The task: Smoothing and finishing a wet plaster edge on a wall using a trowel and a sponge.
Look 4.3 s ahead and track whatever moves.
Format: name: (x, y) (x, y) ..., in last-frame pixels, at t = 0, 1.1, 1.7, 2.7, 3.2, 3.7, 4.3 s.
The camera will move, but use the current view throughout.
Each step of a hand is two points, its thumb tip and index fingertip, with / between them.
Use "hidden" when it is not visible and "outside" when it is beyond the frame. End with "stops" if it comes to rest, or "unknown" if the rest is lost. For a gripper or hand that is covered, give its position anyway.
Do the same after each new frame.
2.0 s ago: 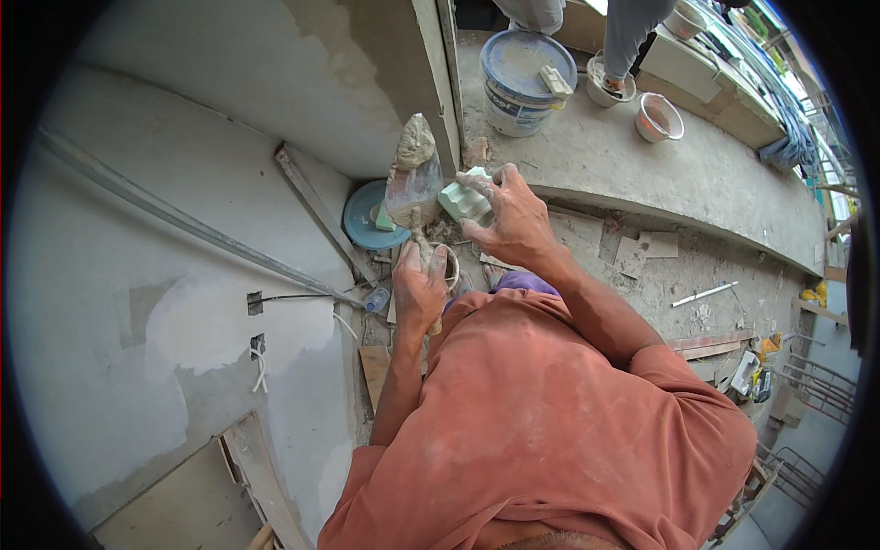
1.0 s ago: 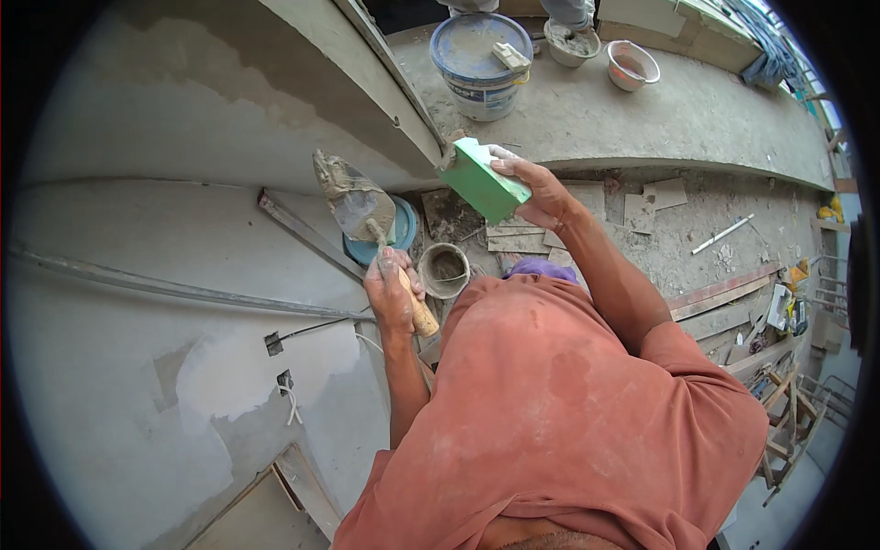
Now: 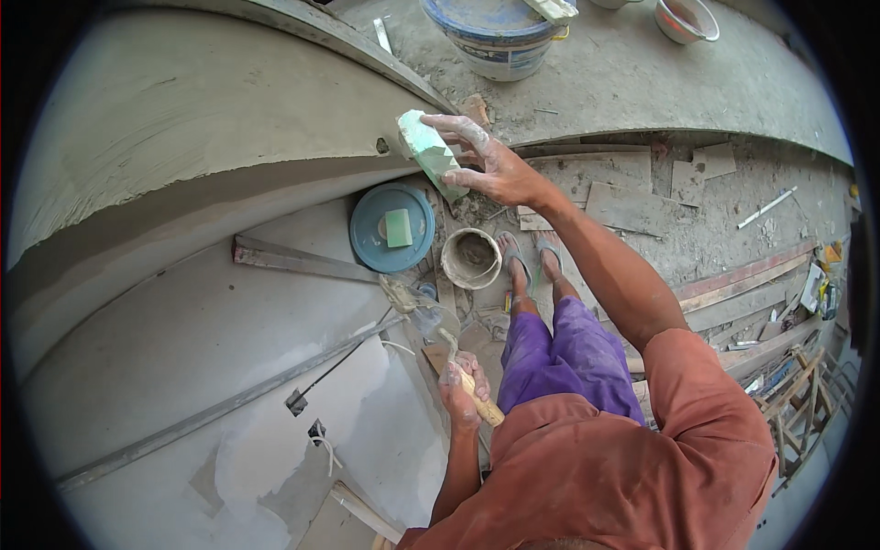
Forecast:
wooden-handled plastering trowel: (435, 324) (457, 321) (452, 317) (456, 303) (464, 285) (429, 284) (451, 314)
ridged pale green foam sponge float: (432, 154) (401, 139) (405, 129) (448, 119) (502, 245) (492, 248) (411, 147)
left hand: (448, 364)/(468, 372) (466, 355)/(484, 364) (466, 352)/(482, 361) (470, 342)/(484, 352) (494, 317)/(489, 319) (463, 318)/(457, 316) (471, 342)/(479, 351)
right hand: (446, 183)/(428, 123) (418, 176)/(403, 122) (409, 165)/(403, 115) (449, 146)/(444, 107) (508, 274)/(496, 227) (488, 272)/(479, 228) (420, 176)/(413, 126)

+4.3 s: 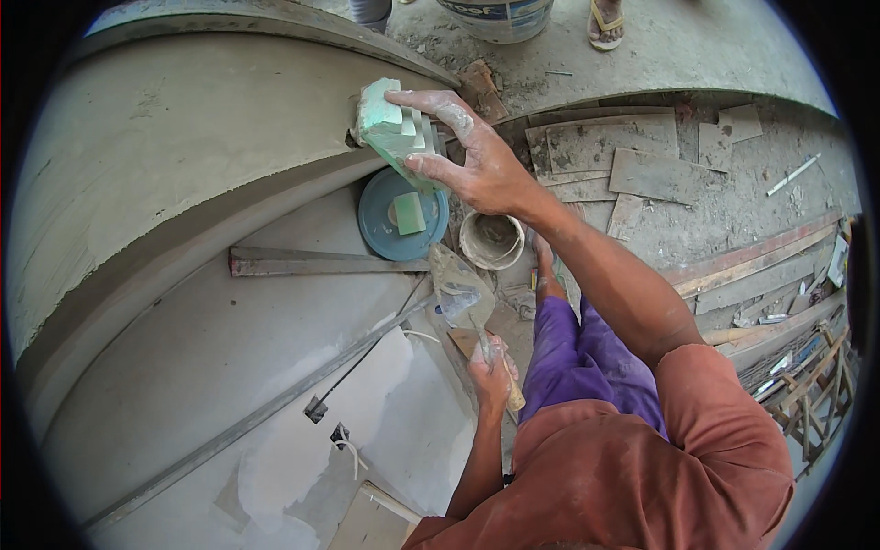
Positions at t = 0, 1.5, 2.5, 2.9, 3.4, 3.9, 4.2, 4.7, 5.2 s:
ridged pale green foam sponge float: (396, 131) (423, 112) (401, 139) (325, 170) (331, 150) (402, 127) (381, 113) (413, 146) (409, 133)
right hand: (412, 165)/(395, 105) (427, 146)/(415, 93) (399, 143)/(422, 97) (345, 184)/(355, 112) (355, 163)/(373, 79) (399, 141)/(407, 92) (388, 122)/(394, 75) (421, 161)/(417, 115) (415, 147)/(416, 105)

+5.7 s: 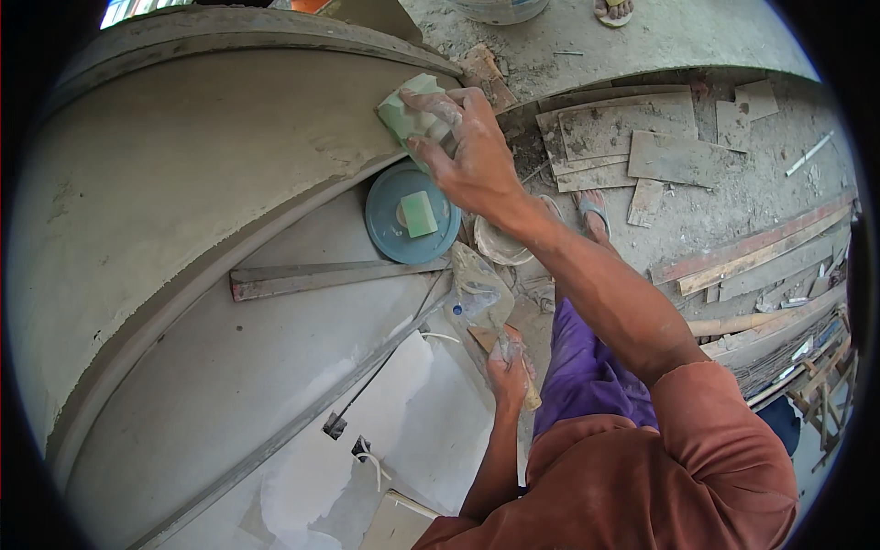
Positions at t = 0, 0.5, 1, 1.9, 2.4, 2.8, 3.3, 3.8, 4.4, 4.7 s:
wooden-handled plastering trowel: (488, 305) (486, 304) (487, 304) (486, 306) (492, 282) (507, 267) (486, 279) (496, 312) stops
ridged pale green foam sponge float: (419, 120) (397, 124) (411, 125) (402, 154) (487, 116) (548, 194) (535, 171) (438, 147) (427, 135) (458, 121)
left hand: (514, 338)/(521, 347) (513, 337)/(519, 343) (513, 340)/(517, 345) (513, 339)/(518, 348) (516, 315)/(524, 328) (537, 301)/(538, 313) (517, 314)/(521, 324) (518, 342)/(524, 353) stops
right hand: (416, 144)/(408, 99) (400, 156)/(391, 103) (408, 151)/(403, 103) (402, 176)/(398, 124) (485, 124)/(487, 91) (549, 226)/(540, 184) (526, 192)/(525, 151) (442, 150)/(435, 112) (430, 162)/(424, 116) (446, 144)/(443, 107)

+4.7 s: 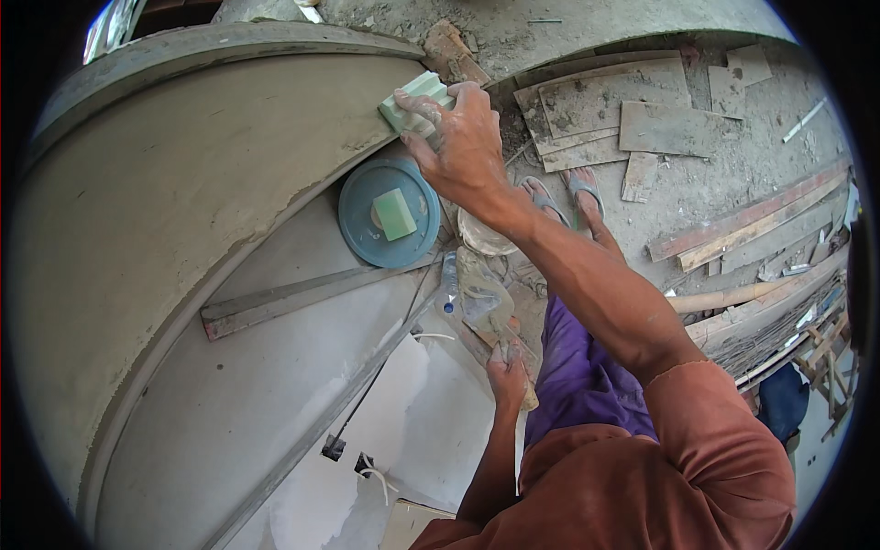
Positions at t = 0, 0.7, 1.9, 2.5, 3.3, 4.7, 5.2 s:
wooden-handled plastering trowel: (490, 311) (491, 311) (492, 307) (503, 334) (492, 309) (491, 302) (490, 302)
ridged pale green foam sponge float: (419, 113) (396, 146) (406, 119) (364, 164) (369, 140) (428, 109) (422, 117)
right hand: (408, 142)/(399, 98) (395, 172)/(387, 121) (403, 150)/(391, 103) (377, 186)/(359, 129) (379, 174)/(361, 113) (418, 126)/(417, 94) (417, 132)/(413, 93)

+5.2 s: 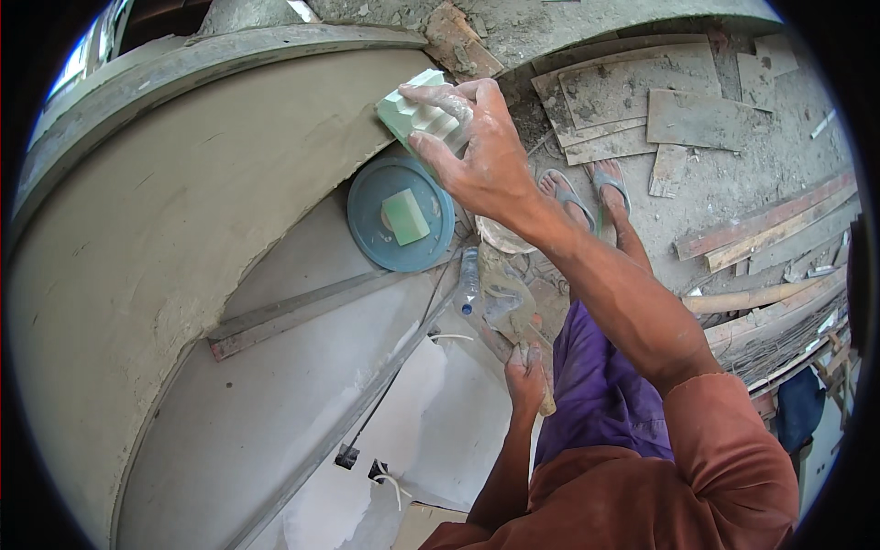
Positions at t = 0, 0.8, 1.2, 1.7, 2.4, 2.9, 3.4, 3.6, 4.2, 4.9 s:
wooden-handled plastering trowel: (509, 311) (511, 306) (509, 307) (511, 307) (521, 334) (543, 397) (499, 307) (508, 283) (519, 247) (504, 301)
ridged pale green foam sponge float: (422, 118) (432, 108) (408, 113) (423, 109) (335, 170) (266, 226) (410, 108) (498, 84) (569, 186) (488, 154)
left hand: (534, 343)/(539, 353) (534, 342)/(538, 351) (534, 342)/(539, 350) (534, 342)/(538, 349) (535, 341)/(540, 346) (528, 340)/(529, 343) (527, 339)/(532, 345) (532, 321)/(537, 332) (554, 288)/(543, 292) (526, 331)/(534, 341)
right hand: (417, 137)/(409, 90) (419, 132)/(409, 90) (408, 137)/(396, 90) (412, 127)/(408, 85) (348, 211)/(316, 148) (303, 272)/(237, 198) (413, 114)/(408, 79) (485, 91)/(488, 60) (569, 215)/(563, 166) (496, 151)/(480, 110)

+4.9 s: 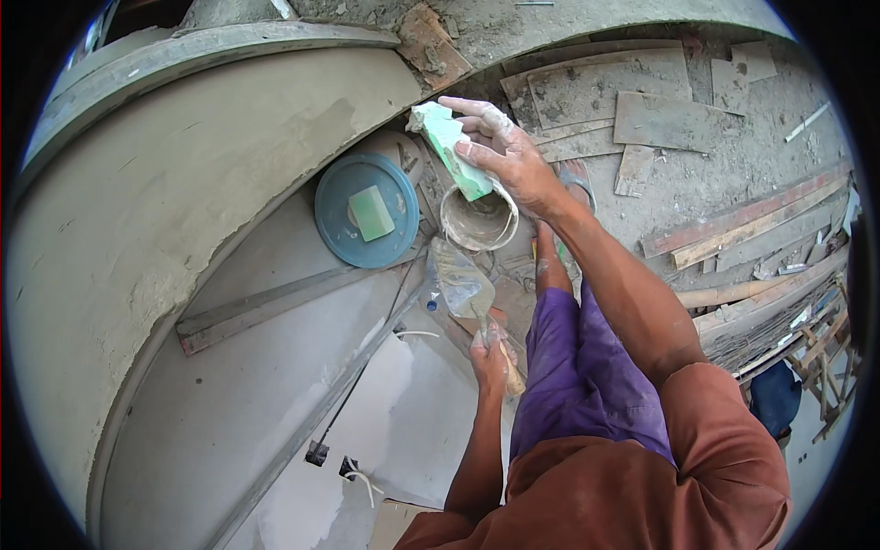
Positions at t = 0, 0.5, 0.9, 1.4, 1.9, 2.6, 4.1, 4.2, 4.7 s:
wooden-handled plastering trowel: (469, 296) (516, 307) (523, 298) (532, 319) stops
ridged pale green foam sponge float: (452, 148) (397, 125) (399, 117) (398, 124) (387, 114) (410, 115) (394, 115) (411, 98) (408, 106)
left hand: (491, 325)/(499, 335) (527, 334)/(534, 342) (538, 320)/(544, 328) (542, 307)/(548, 312) stops
right hand: (460, 146)/(447, 107) (401, 143)/(392, 102) (400, 139)/(394, 97) (396, 146)/(391, 106) (387, 138)/(381, 92) (404, 124)/(401, 92) (391, 145)/(383, 103) (404, 122)/(398, 83) (398, 127)/(397, 89)

